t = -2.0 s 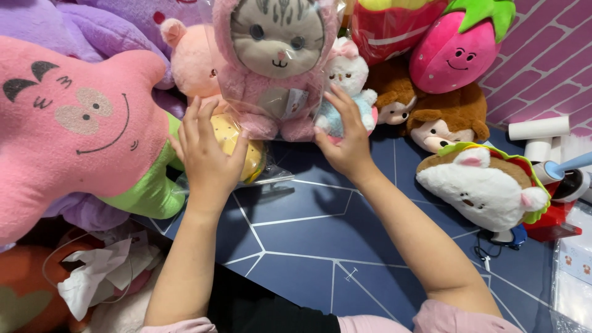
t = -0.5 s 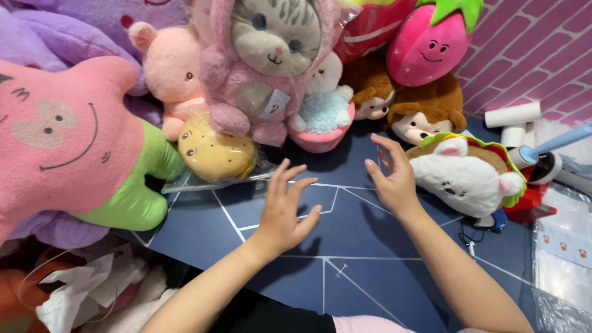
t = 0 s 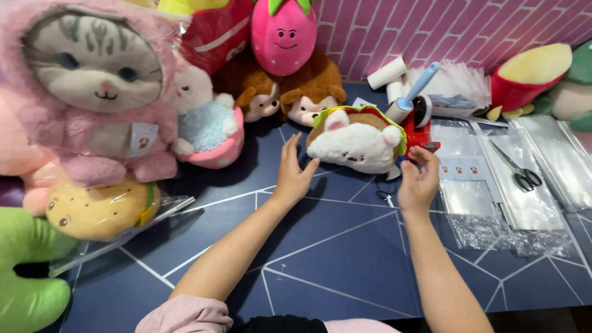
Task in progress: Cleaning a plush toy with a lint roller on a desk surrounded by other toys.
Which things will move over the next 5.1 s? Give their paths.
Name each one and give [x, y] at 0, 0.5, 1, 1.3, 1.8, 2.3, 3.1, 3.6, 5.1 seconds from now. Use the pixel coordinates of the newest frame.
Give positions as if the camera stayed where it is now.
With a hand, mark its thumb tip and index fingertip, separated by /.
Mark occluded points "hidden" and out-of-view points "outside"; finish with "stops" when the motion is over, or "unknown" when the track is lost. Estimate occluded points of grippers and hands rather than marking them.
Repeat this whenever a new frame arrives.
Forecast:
white bear-faced sandwich plush: [355, 142] [355, 149] [331, 167] [330, 168] [330, 168] [328, 166] [327, 160] [320, 160] [309, 163]
lint roller with blue handle: [404, 105] [404, 105] [404, 105] [404, 105] [404, 105] [418, 97] [431, 85] [327, 175] [353, 163]
left hand: [317, 162]/[300, 134] [328, 163]/[307, 135] [308, 190]/[296, 148] [307, 191]/[299, 155] [304, 191]/[298, 155] [302, 185]/[298, 153] [306, 176]/[290, 138] [283, 149]/[291, 137] [274, 145]/[291, 143]
right hand: [404, 160]/[415, 149] [382, 170]/[389, 153] [371, 172]/[371, 164] [376, 166]/[374, 168] [373, 171]/[371, 172] [437, 59]/[457, 31] [446, 130]/[446, 111] [357, 205]/[349, 191] [372, 199]/[367, 185]

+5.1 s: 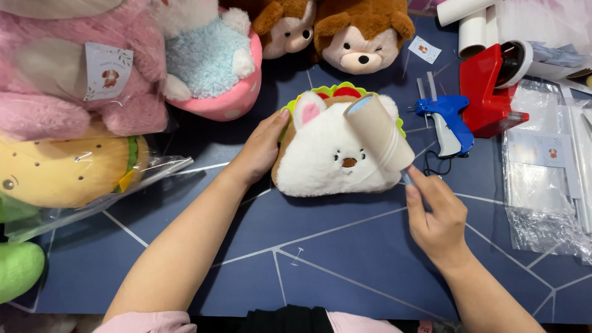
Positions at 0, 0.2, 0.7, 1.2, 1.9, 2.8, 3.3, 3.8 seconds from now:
white bear-faced sandwich plush: [339, 143] [338, 143] [337, 143] [336, 140] [331, 131] [334, 127] [341, 128] [340, 124]
lint roller with blue handle: [382, 139] [350, 159] [373, 140] [364, 161] [392, 132] [326, 187] [329, 182] [319, 186]
left hand: [287, 108]/[308, 107] [286, 106]/[307, 106] [288, 105]/[309, 106] [282, 105]/[299, 101] [290, 105]/[294, 93] [278, 105]/[295, 99] [282, 122]/[298, 110] [280, 118]/[295, 113]
right hand: [406, 191]/[402, 173] [382, 202]/[376, 184] [402, 187]/[398, 171] [398, 201]/[395, 183] [411, 180]/[411, 176] [368, 208]/[372, 207] [370, 206]/[374, 199] [361, 206]/[367, 200]

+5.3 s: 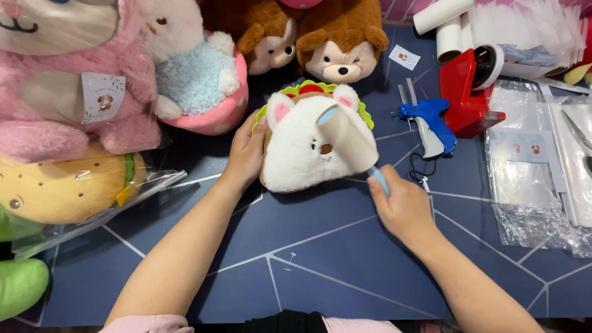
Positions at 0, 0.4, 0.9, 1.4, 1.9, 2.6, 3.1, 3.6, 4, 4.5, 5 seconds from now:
white bear-faced sandwich plush: [313, 139] [318, 141] [319, 141] [317, 141] [316, 142] [315, 142] [319, 141] [317, 144] [320, 142] [330, 161] [341, 162]
lint roller with blue handle: [352, 144] [382, 130] [333, 193] [349, 152] [368, 137] [360, 147] [385, 132] [375, 136] [351, 156] [412, 126] [422, 119]
left hand: [262, 116]/[279, 111] [263, 118]/[281, 113] [263, 118]/[282, 114] [264, 118]/[282, 115] [264, 118]/[282, 115] [264, 118]/[282, 115] [261, 128]/[280, 128] [263, 134]/[281, 131] [261, 134]/[280, 130] [271, 126]/[289, 128] [278, 152]/[290, 146]
right hand: [370, 183]/[379, 187] [396, 170]/[398, 175] [363, 203]/[365, 201] [371, 186]/[377, 190] [384, 177]/[389, 186] [377, 185]/[386, 188] [409, 176]/[404, 171] [392, 182]/[388, 175] [378, 191]/[376, 181] [428, 170]/[426, 165] [445, 167]/[447, 158]

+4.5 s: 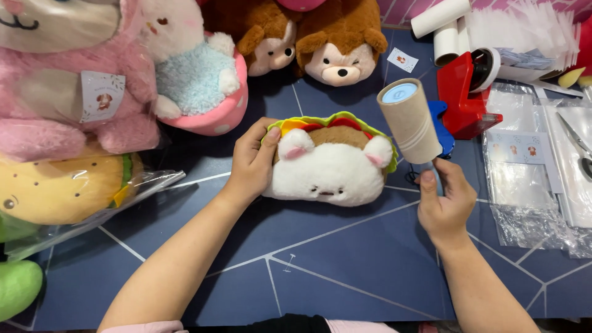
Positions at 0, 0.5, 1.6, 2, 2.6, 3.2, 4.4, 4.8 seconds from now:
white bear-faced sandwich plush: [330, 162] [342, 162] [334, 138] [333, 132] [327, 128] [323, 127] [324, 132] [324, 134]
lint roller with blue handle: [412, 128] [422, 120] [372, 127] [412, 115] [400, 128] [383, 134] [339, 155] [350, 143]
left hand: [272, 126]/[290, 129] [279, 153]/[290, 146] [326, 177]/[303, 120] [324, 174]/[295, 117] [319, 168]/[281, 103] [315, 158]/[287, 114] [272, 116]/[289, 118] [272, 114]/[287, 115]
right hand: [428, 171]/[426, 166] [444, 168]/[446, 159] [402, 175]/[399, 161] [430, 166]/[428, 152] [420, 171]/[422, 160] [404, 171]/[404, 166] [369, 191]/[367, 177] [374, 188]/[371, 174]

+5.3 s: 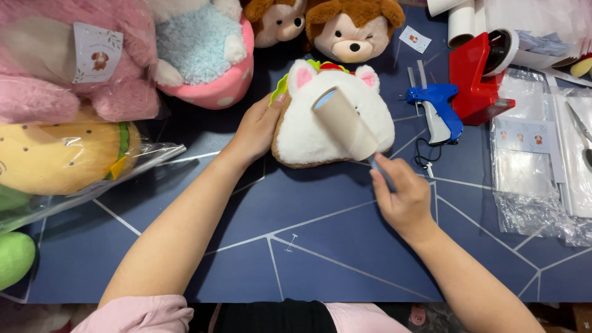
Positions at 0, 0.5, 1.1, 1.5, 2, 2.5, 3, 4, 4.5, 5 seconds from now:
white bear-faced sandwich plush: [332, 115] [328, 112] [326, 103] [327, 103] [329, 104] [330, 106] [332, 111] [338, 119] stops
lint roller with blue handle: [350, 129] [372, 118] [398, 103] [330, 144] [352, 128] [369, 118] [384, 107] [390, 110] [390, 110] [378, 120]
left hand: [282, 91]/[296, 93] [278, 89]/[296, 90] [270, 88]/[287, 86] [270, 88]/[286, 86] [273, 89]/[286, 85] [277, 89]/[288, 81] [282, 93]/[292, 84] [286, 105]/[301, 107] stops
right hand: [373, 174]/[372, 159] [389, 165]/[395, 147] [408, 153]/[416, 139] [358, 185]/[359, 171] [372, 175]/[375, 159] [382, 167]/[386, 151] [398, 158]/[400, 143] [403, 164]/[405, 147] [408, 164]/[408, 148] [399, 170]/[396, 153]

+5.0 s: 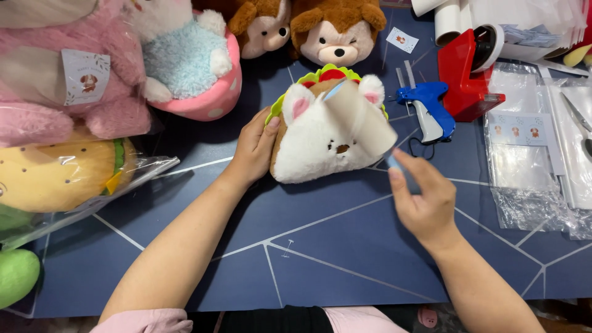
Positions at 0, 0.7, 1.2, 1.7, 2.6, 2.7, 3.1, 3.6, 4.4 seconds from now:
white bear-faced sandwich plush: [328, 127] [326, 123] [323, 123] [324, 116] stops
lint roller with blue handle: [364, 124] [339, 144] [373, 114] [346, 150] [348, 134] [348, 134] [348, 134] [331, 152] [305, 189]
left hand: [274, 117]/[290, 115] [276, 107]/[291, 112] [274, 106]/[289, 105] [267, 103]/[281, 98] [285, 110]/[282, 91] [285, 110]/[282, 91] [285, 110]/[282, 92] [284, 110]/[283, 92] [268, 102]/[282, 93]
right hand: [388, 172]/[384, 155] [370, 183]/[366, 168] [391, 164]/[397, 146] [374, 185]/[370, 169] [368, 174]/[371, 174] [368, 174]/[371, 174] [368, 174]/[370, 174] [355, 187]/[360, 181] [342, 206]/[344, 194]

